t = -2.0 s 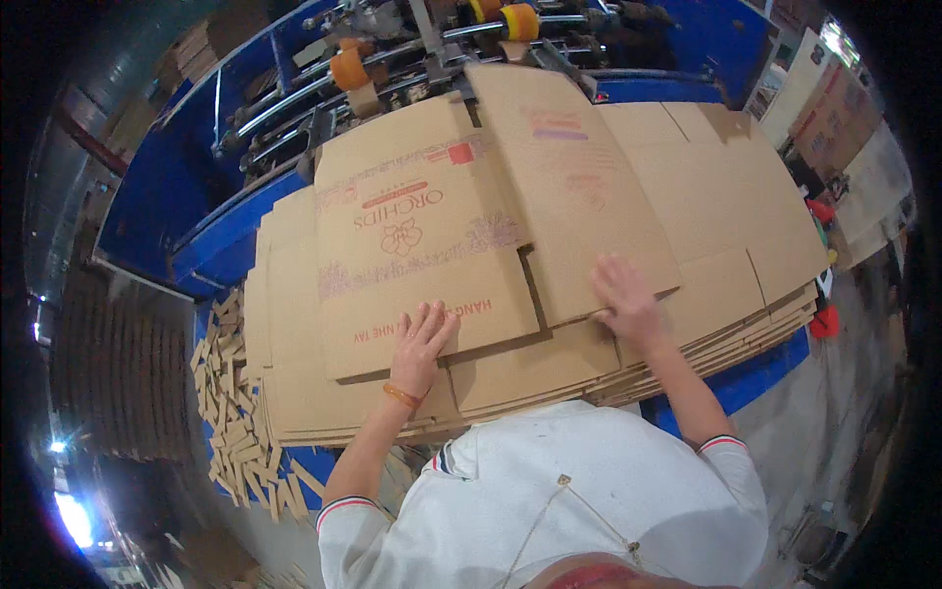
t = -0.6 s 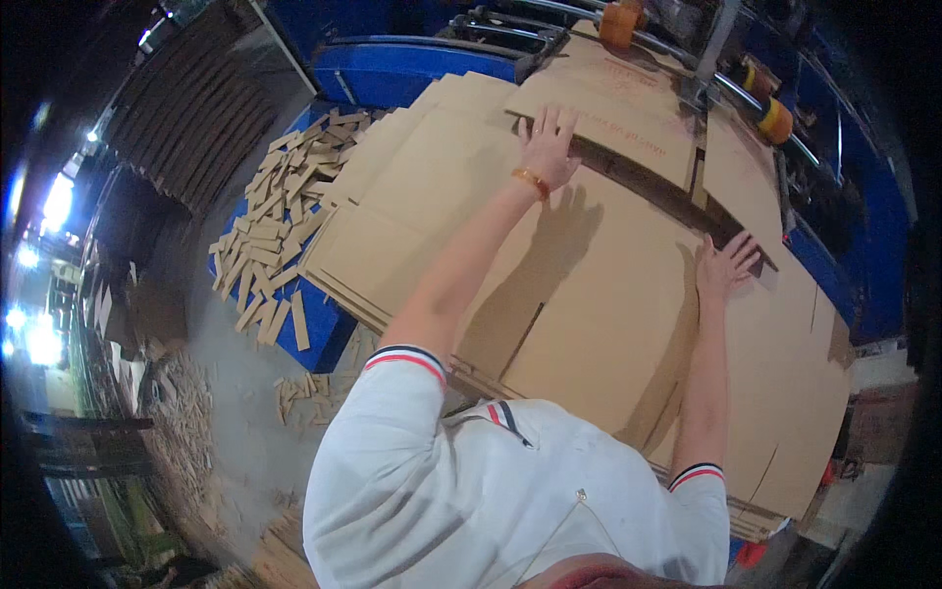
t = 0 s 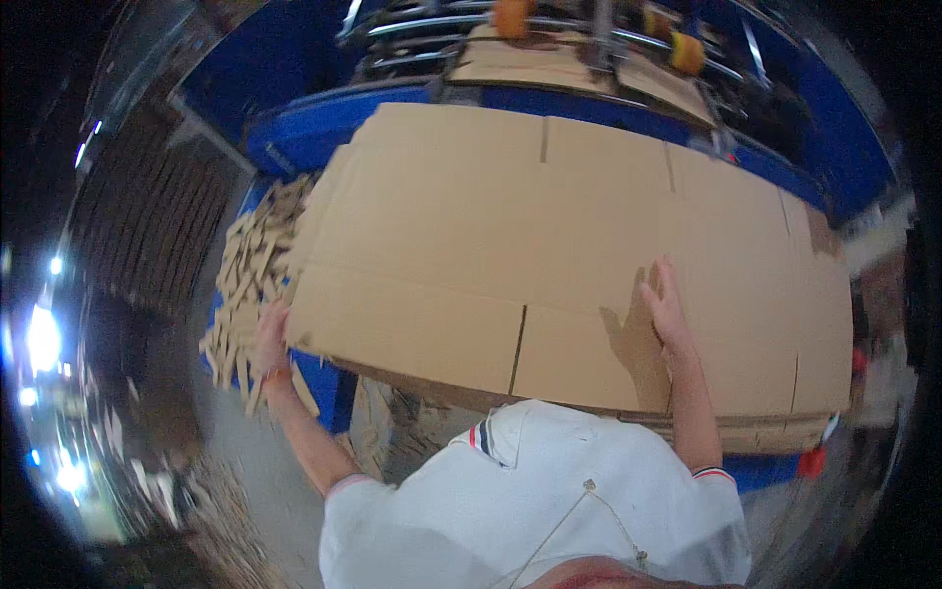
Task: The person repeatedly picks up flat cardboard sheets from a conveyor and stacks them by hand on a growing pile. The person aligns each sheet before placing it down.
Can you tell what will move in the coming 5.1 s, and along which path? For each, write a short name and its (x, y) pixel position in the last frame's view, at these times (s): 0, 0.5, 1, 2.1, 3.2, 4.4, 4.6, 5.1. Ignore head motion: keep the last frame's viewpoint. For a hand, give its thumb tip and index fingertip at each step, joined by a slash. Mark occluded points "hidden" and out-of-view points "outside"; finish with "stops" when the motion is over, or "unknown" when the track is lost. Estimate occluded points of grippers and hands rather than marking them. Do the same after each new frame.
printed cardboard box blank: (581, 250) (594, 260) (631, 260) (609, 161) (586, 60) (586, 60) (586, 60) hidden
printed cardboard box blank: hidden hidden (517, 378) (517, 378) (558, 265) (616, 276) (628, 273) (622, 225)
left hand: (270, 320)/(271, 305) (301, 306)/(290, 288) (313, 238)/(305, 229) (502, 212)/(536, 193) (307, 238)/(290, 245) (224, 231)/(215, 216) (282, 230)/(274, 216) (387, 257)/(383, 238)
right hand: (641, 285)/(659, 260) (766, 417)/(773, 422) (775, 406)/(784, 397) (621, 250)/(636, 215) (649, 294)/(659, 264) (771, 438)/(767, 429) (774, 434)/(772, 425) (736, 332)/(754, 317)

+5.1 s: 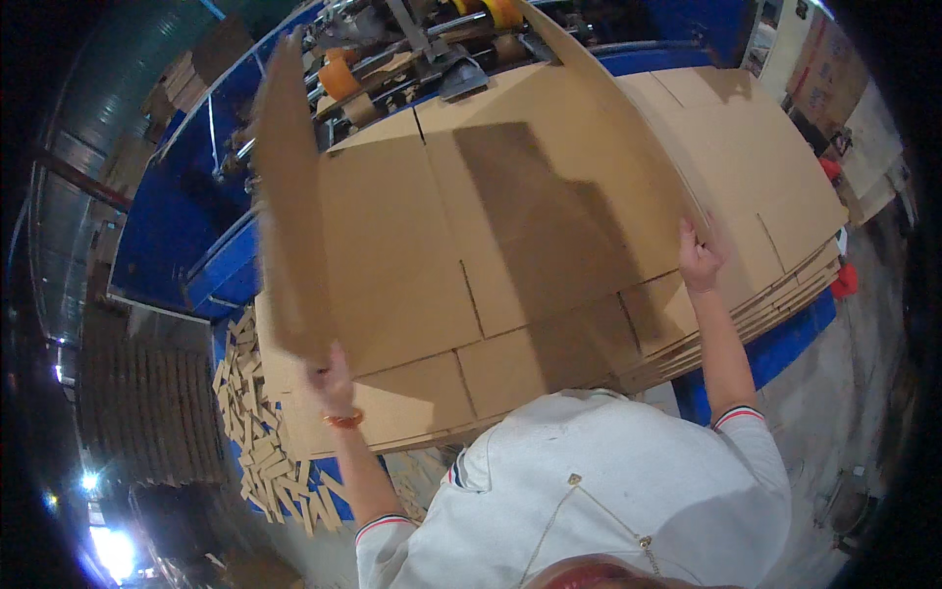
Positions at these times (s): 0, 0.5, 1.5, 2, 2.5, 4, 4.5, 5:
printed cardboard box blank: (478, 221) (504, 209) (415, 84) (415, 84) (415, 84) hidden hidden hidden
printed cardboard box blank: (552, 346) (552, 346) (481, 262) (482, 260) (482, 279) (494, 201) (468, 148) (404, 88)
printed cardboard box blank: hidden hidden hidden hidden hidden (544, 351) (544, 351) (478, 261)
left hand: (337, 347)/(327, 333) (440, 343)/(462, 311) (283, 358)/(272, 372) (267, 343)/(255, 356) (264, 432)/(266, 393) (432, 338)/(453, 303) (417, 244)/(431, 211) (295, 317)/(266, 322)
right hand: (681, 231)/(690, 207) (596, 314)/(591, 268) (631, 238)/(625, 214) (630, 234)/(627, 212) (634, 259)/(636, 235) (578, 311)/(570, 270) (547, 208)/(536, 171) (576, 175)/(570, 147)

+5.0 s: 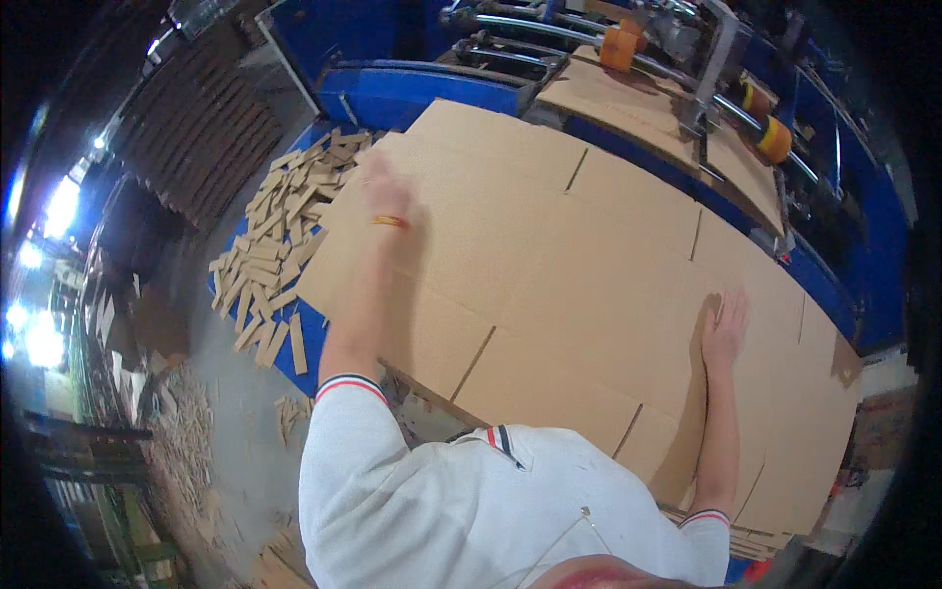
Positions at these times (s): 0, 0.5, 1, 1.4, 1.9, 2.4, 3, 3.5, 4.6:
printed cardboard box blank: (596, 294) (580, 278) (594, 315) (617, 326) (653, 302) (674, 299) (684, 220) (695, 134) (695, 134)
printed cardboard box blank: hidden hidden hidden hidden (573, 420) (573, 420) (573, 420) (624, 309) (663, 339)
left hand: (405, 179)/(377, 160) (324, 189)/(302, 193) (287, 335)/(301, 274) (295, 192)/(289, 171) (389, 235)/(384, 224) (495, 335)/(541, 323) (549, 216)/(587, 207) (412, 219)/(395, 203) (463, 174)/(439, 167)
right hand: (713, 310)/(729, 287) (707, 325)/(718, 309) (678, 448)/(705, 440) (725, 546)/(723, 534) (738, 462)/(758, 457) (643, 416)/(669, 389) (673, 292)/(691, 262) (670, 402)/(690, 379) (665, 403)/(679, 394)

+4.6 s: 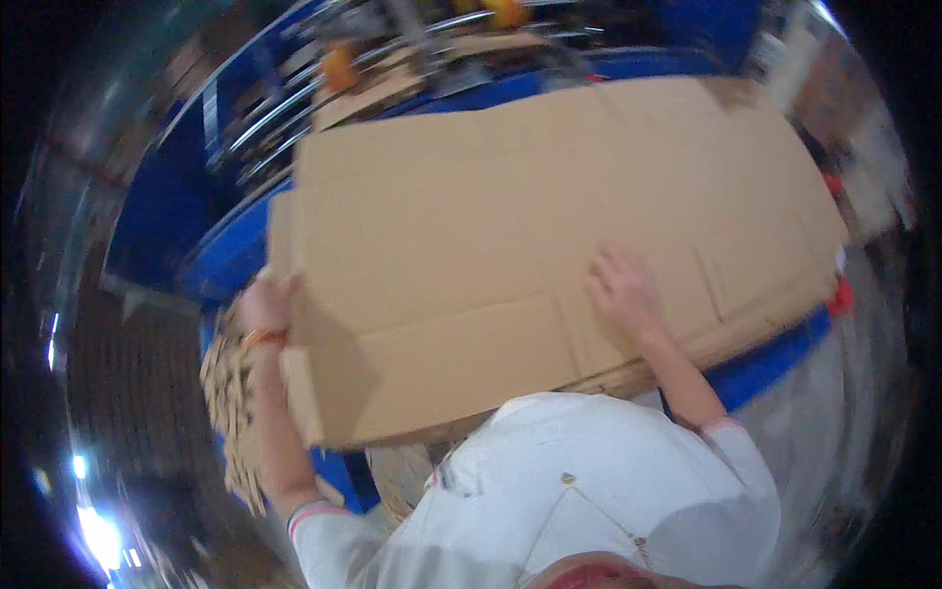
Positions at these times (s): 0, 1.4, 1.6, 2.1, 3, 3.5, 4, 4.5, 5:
printed cardboard box blank: (530, 243) (484, 266) (468, 264) (486, 212) (486, 233) (480, 267) (527, 244) (478, 261) (426, 134)
left hand: (297, 276)/(283, 285) (252, 380)/(243, 368) (251, 389)/(239, 378) (393, 345)/(398, 313) (407, 377)/(426, 349) (307, 418)/(294, 405) (415, 386)/(398, 354) (322, 292)/(327, 300) (225, 300)/(244, 289)
right hand: (597, 281)/(602, 262) (744, 316)/(751, 303) (715, 318)/(728, 302) (636, 262)/(634, 217) (607, 332)/(583, 305) (587, 391)/(577, 357) (809, 243)/(828, 247) (520, 202)/(542, 160) (660, 159)/(651, 125)

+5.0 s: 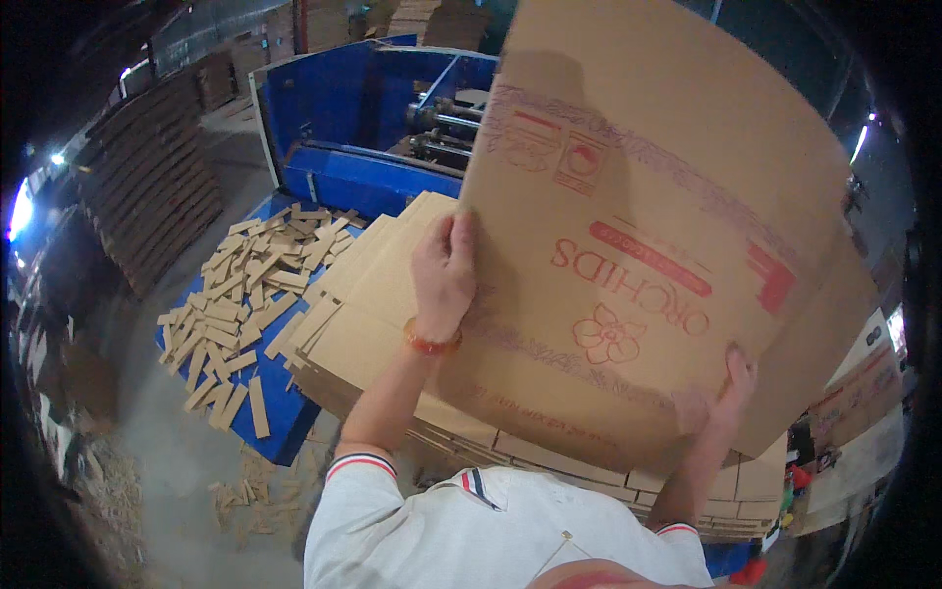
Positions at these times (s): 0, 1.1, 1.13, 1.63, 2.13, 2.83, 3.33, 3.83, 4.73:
printed cardboard box blank: (655, 258) (656, 274) (657, 266) (623, 273) (603, 268) (623, 277) (567, 348) (592, 341) (637, 330)
left hand: (471, 212)/(471, 220) (469, 133)/(489, 157) (470, 132)/(489, 156) (473, 124)/(483, 144) (445, 206)/(460, 223) (473, 115)/(480, 139) (442, 298)/(430, 313) (493, 414)/(515, 378) (426, 329)/(431, 311)
right hand: (728, 355)/(730, 337) (607, 451)/(640, 420) (609, 452)/(641, 422) (640, 394)/(664, 369) (601, 426)/(633, 379) (656, 362)/(665, 351) (639, 344)/(642, 341) (631, 331)/(626, 330) (685, 486)/(696, 479)

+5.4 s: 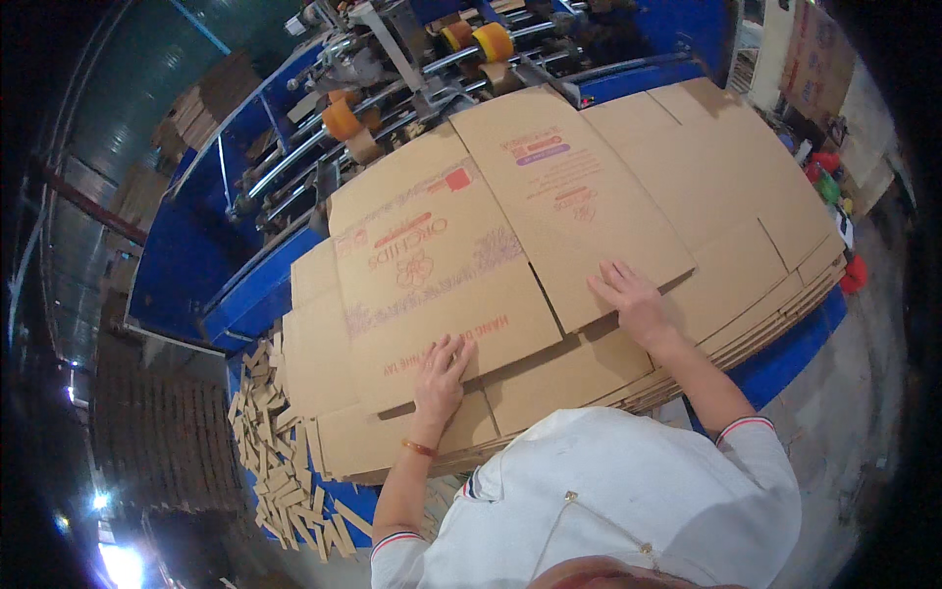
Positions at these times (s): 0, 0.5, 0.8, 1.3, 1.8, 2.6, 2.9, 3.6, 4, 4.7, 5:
printed cardboard box blank: (500, 236) (491, 218) (482, 198) (474, 184) (415, 134) (415, 134) (415, 134) hidden hidden hidden hidden
printed cardboard box blank: (567, 368) (567, 368) (567, 368) (567, 368) (567, 368) (498, 293) (494, 296) (476, 323) (503, 308) (487, 283) (481, 257)
left hand: (453, 368)/(471, 342) (437, 320)/(452, 293) (432, 308)/(446, 281) (427, 283)/(441, 256) (424, 247)/(426, 219) (332, 376)/(325, 382) (316, 366)/(307, 381) (217, 380)/(231, 349) (373, 467)/(332, 452) (289, 394)/(284, 389) (392, 384)/(370, 344)
right hand: (621, 297)/(595, 276) (594, 257)/(569, 237) (591, 236)/(568, 217) (577, 220)/(554, 204) (571, 192)/(562, 177) (624, 273)/(614, 257) (624, 272)/(613, 258) (629, 274)/(623, 260) (717, 298)/(729, 286) (765, 277)/(772, 261) (680, 257)/(675, 226)

